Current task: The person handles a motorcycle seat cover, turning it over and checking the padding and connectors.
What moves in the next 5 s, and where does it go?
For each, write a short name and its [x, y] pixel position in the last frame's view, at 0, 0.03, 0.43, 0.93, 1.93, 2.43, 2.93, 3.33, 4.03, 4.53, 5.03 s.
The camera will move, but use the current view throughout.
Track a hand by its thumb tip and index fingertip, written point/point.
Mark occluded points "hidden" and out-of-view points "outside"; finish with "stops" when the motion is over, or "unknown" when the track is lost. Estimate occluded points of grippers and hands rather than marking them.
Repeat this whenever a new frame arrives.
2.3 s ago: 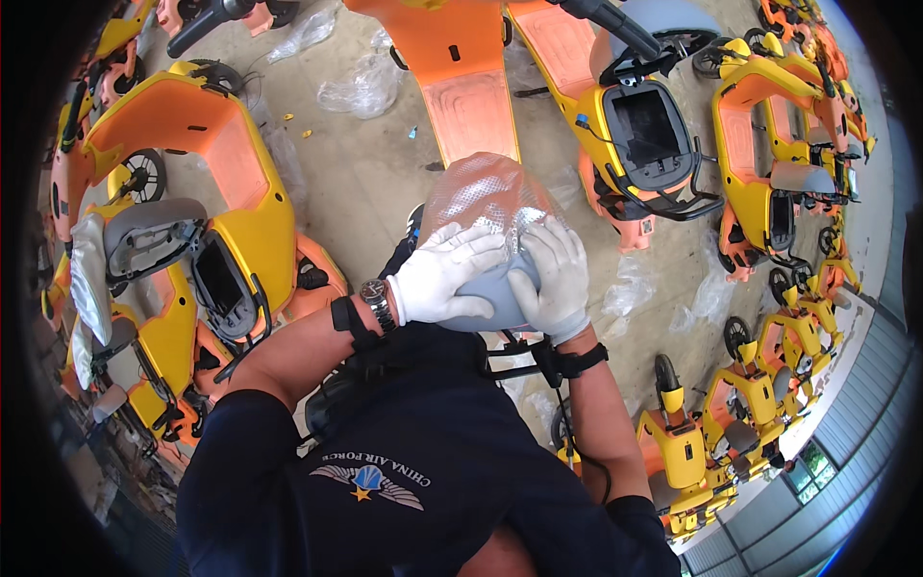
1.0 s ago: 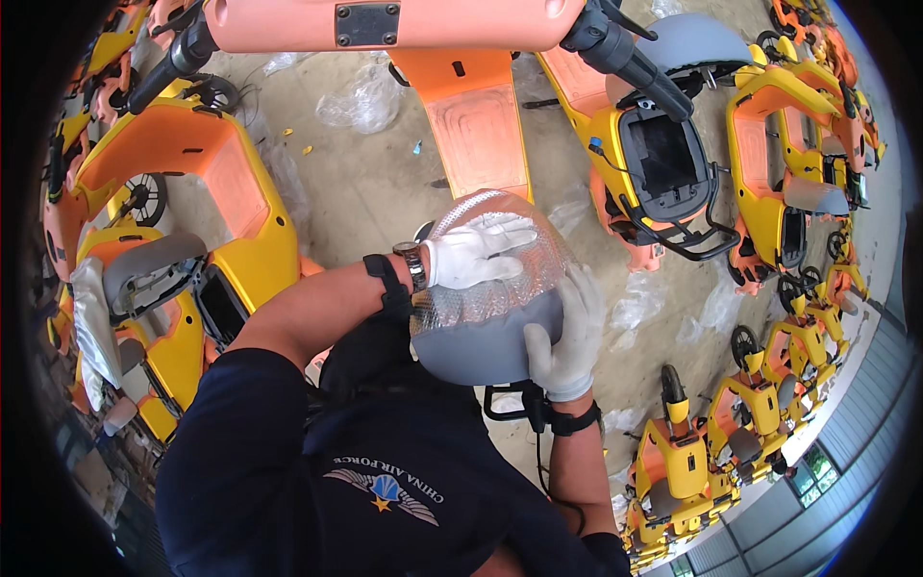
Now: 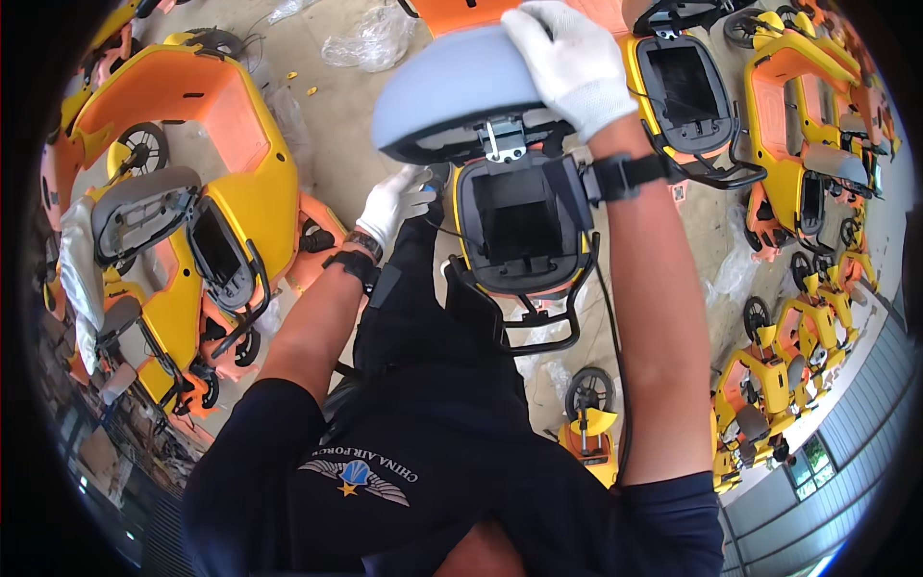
grey scooter seat with cover: [469, 89] [465, 93] [479, 102] [479, 102] [479, 102] [500, 106] [520, 108] [514, 111] [513, 104] [520, 112] [550, 157]
left hand: [412, 169]/[421, 166] [417, 176]/[424, 173] [462, 160]/[450, 163] [438, 163]/[440, 166] [449, 164]/[446, 172] [476, 170]/[493, 146] [524, 95]/[567, 60] [561, 91]/[571, 71] [525, 93]/[555, 65] [480, 89]/[488, 39] [484, 172]/[509, 148]
right hand: [512, 34]/[520, 26] [515, 25]/[519, 21] [604, 138]/[616, 127] [536, 136]/[543, 137] [534, 141]/[547, 158] [545, 133]/[546, 120] [556, 105]/[558, 88] [564, 71]/[563, 65] [560, 74]/[556, 66] [531, 132]/[545, 112] [514, 185]/[511, 153]

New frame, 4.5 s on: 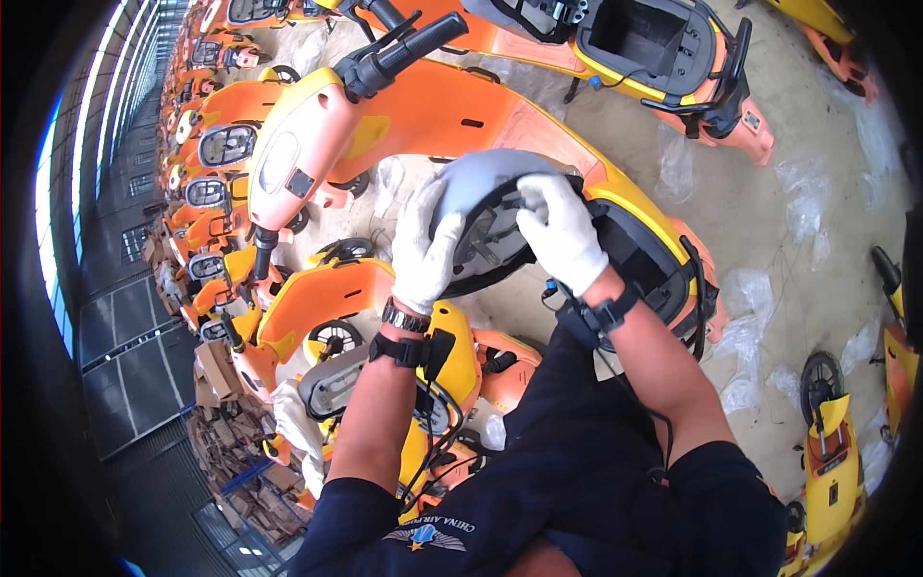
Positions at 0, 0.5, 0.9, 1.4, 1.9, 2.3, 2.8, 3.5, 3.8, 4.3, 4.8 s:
grey scooter seat with cover: [490, 216] [495, 243] [456, 278] [476, 242] [466, 241] [414, 277] [423, 278] [446, 268] [477, 252] [470, 256] [490, 248]
left hand: [460, 220]/[443, 186] [492, 271]/[491, 248] [538, 282]/[519, 256] [479, 259]/[460, 243] [512, 296]/[531, 288] [471, 264]/[482, 240] [502, 267]/[501, 257] [523, 283]/[525, 281] [522, 297]/[527, 294] [570, 284]/[591, 274] [582, 274]/[594, 265]
right hand: [529, 214]/[526, 192] [521, 266]/[515, 243] [551, 266]/[541, 258] [517, 278]/[514, 284] [513, 255]/[518, 261] [519, 225]/[513, 208] [508, 242]/[509, 235] [569, 191]/[556, 192] [584, 166]/[574, 179] [596, 200]/[587, 220] [621, 183]/[588, 201]

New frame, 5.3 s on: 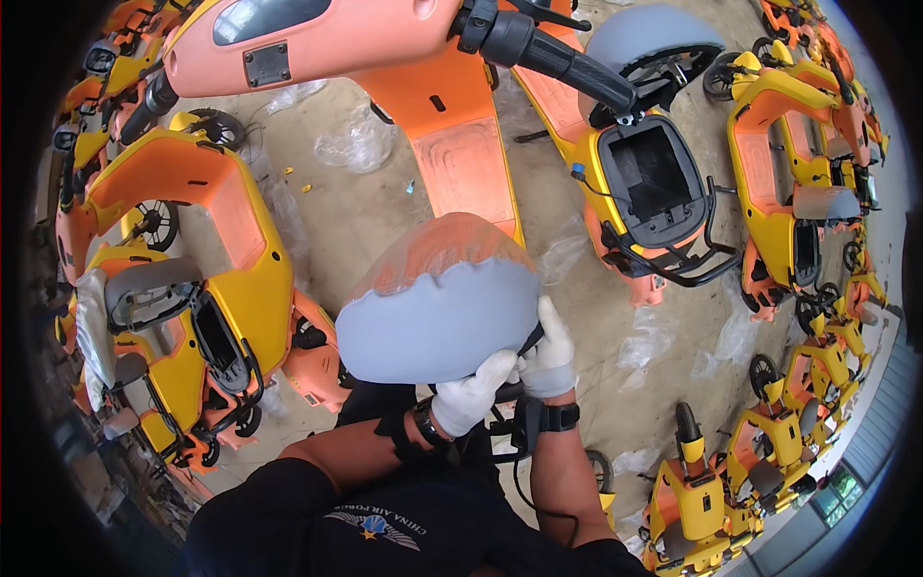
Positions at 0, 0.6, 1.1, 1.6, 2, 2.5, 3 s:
grey scooter seat with cover: [440, 306] [442, 302] [448, 284] [441, 266] [443, 259] [431, 285] [442, 308]
left hand: [509, 354]/[518, 351] [491, 349]/[498, 335] [449, 321]/[470, 312] [472, 313]/[495, 282] [475, 256]/[489, 214] [487, 305]/[505, 265] [495, 399]/[521, 387]
right hand: [550, 299]/[517, 295] [528, 325]/[517, 335] [518, 302]/[520, 269] [518, 258]/[510, 239] [504, 219]/[493, 212] [507, 282]/[518, 263] [527, 366]/[543, 324]

